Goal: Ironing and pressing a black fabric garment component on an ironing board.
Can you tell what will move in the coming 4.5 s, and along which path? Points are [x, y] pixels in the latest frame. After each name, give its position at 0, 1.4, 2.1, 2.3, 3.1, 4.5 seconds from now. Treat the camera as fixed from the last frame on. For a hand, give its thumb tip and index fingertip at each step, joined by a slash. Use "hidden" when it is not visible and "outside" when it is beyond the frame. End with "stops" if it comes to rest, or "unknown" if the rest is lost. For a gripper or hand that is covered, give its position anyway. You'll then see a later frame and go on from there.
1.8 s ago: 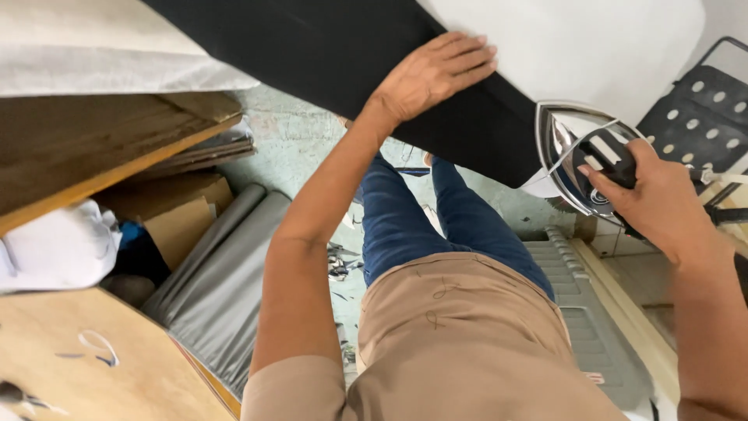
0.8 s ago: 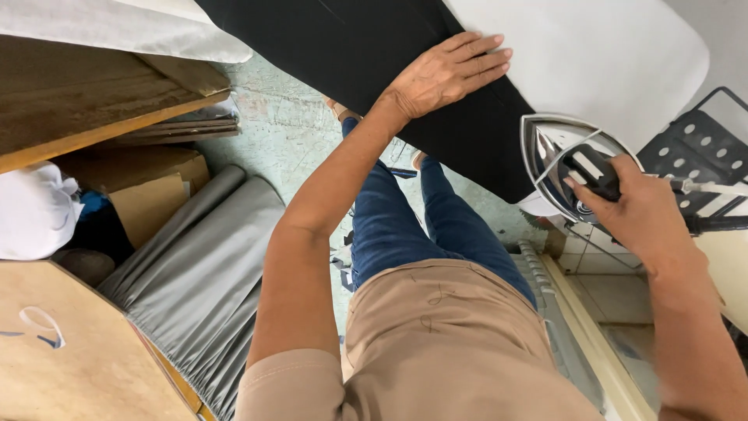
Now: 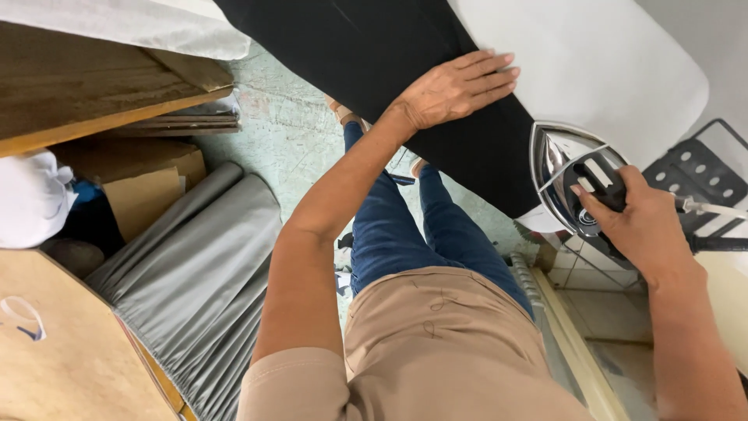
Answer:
steam iron with black handle: [583, 185] [571, 162] [567, 148] [566, 147] [543, 129] [527, 107]
black fabric garment piece: [395, 76] [415, 89] [408, 86] [405, 83] [407, 79] [409, 70]
left hand: [490, 88]/[517, 84] [465, 42]/[489, 36] [459, 39]/[480, 30] [459, 39]/[481, 30] [446, 23]/[467, 13] [428, 9]/outside
right hand: [580, 198]/[613, 193] [581, 167]/[609, 169] [580, 154]/[604, 151] [577, 150]/[603, 148] [553, 121]/[582, 138] [526, 87]/[562, 109]

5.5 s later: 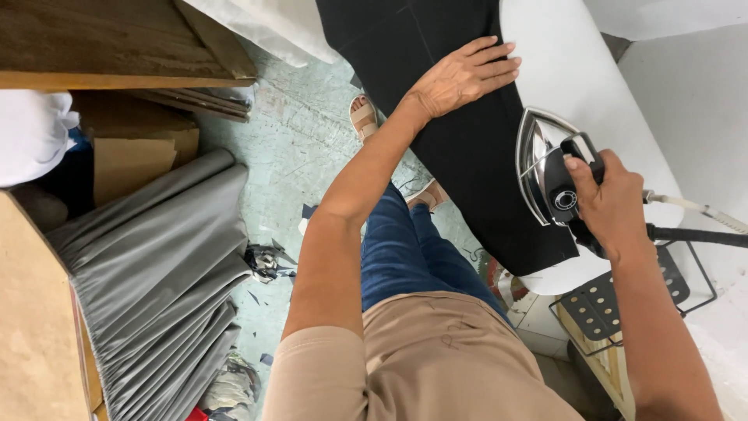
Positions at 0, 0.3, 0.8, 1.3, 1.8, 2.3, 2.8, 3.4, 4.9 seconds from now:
steam iron with black handle: [560, 171] [561, 173] [554, 166] [552, 152] [551, 148] [554, 152] [555, 150] [553, 136] [547, 114]
black fabric garment piece: [462, 120] [463, 122] [461, 121] [460, 120] [454, 105] [460, 108] [458, 102] [458, 99] [466, 98]
left hand: [491, 74]/[521, 71] [491, 72]/[523, 67] [491, 72]/[524, 66] [488, 69]/[519, 65] [487, 35]/[505, 17] [491, 21]/outside [492, 7]/[482, 2] [487, 9]/[475, 7] [487, 8]/[475, 4]
right hand: [571, 158]/[588, 178] [573, 161]/[591, 181] [563, 151]/[580, 168] [553, 135]/[577, 165] [562, 135]/[572, 158] [562, 138]/[578, 165] [564, 135]/[585, 166] [563, 121]/[581, 150] [558, 95]/[587, 132]

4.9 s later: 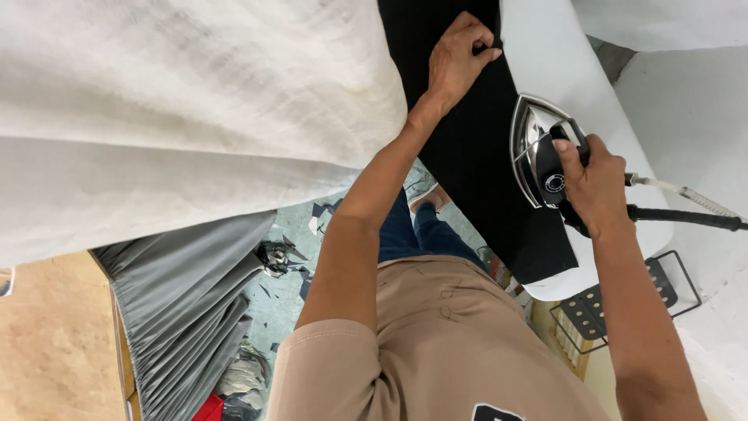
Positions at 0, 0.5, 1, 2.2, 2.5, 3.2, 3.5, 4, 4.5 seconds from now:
steam iron with black handle: [549, 156] [550, 158] [554, 155] [551, 153] [549, 137] [539, 143] [537, 136] [531, 128] [528, 116]
right hand: [560, 141]/[585, 171] [561, 143]/[586, 173] [564, 142]/[589, 172] [562, 143]/[588, 173] [557, 126]/[583, 157] [538, 142]/[568, 158] [538, 132]/[562, 143] [533, 117]/[561, 135] [552, 94]/[560, 132]

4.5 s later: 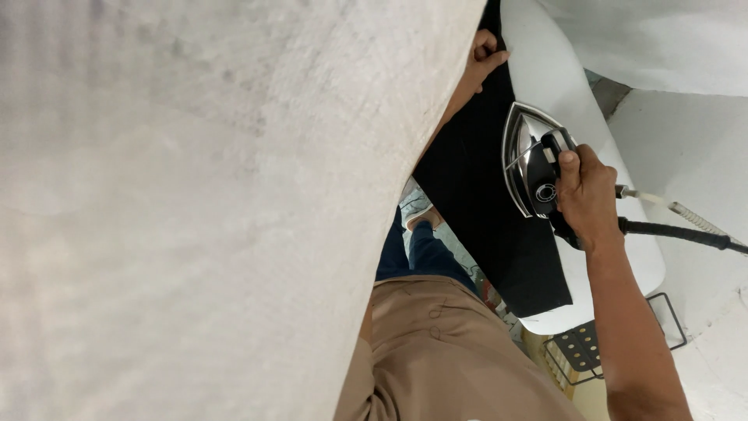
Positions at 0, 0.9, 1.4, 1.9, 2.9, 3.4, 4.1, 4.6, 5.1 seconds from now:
steam iron with black handle: [540, 164] [535, 149] [531, 137] [537, 139] [532, 142] [528, 116] [526, 104] [524, 92] [526, 85]
black fabric garment piece: [477, 161] [474, 157] [474, 152] [464, 138] [457, 129] [456, 124] [456, 124] [456, 121] [457, 116]
left hand: [508, 54]/[494, 60] [501, 53]/[493, 53] [500, 14]/[487, 18] outside outside outside outside outside outside
right hand: [565, 148]/[569, 181] [563, 129]/[565, 168] [557, 111]/[560, 149] [557, 119]/[571, 156] [550, 134]/[567, 166] [549, 97]/[566, 137] [537, 91]/[562, 123] [550, 68]/[562, 109] [552, 58]/[564, 101]

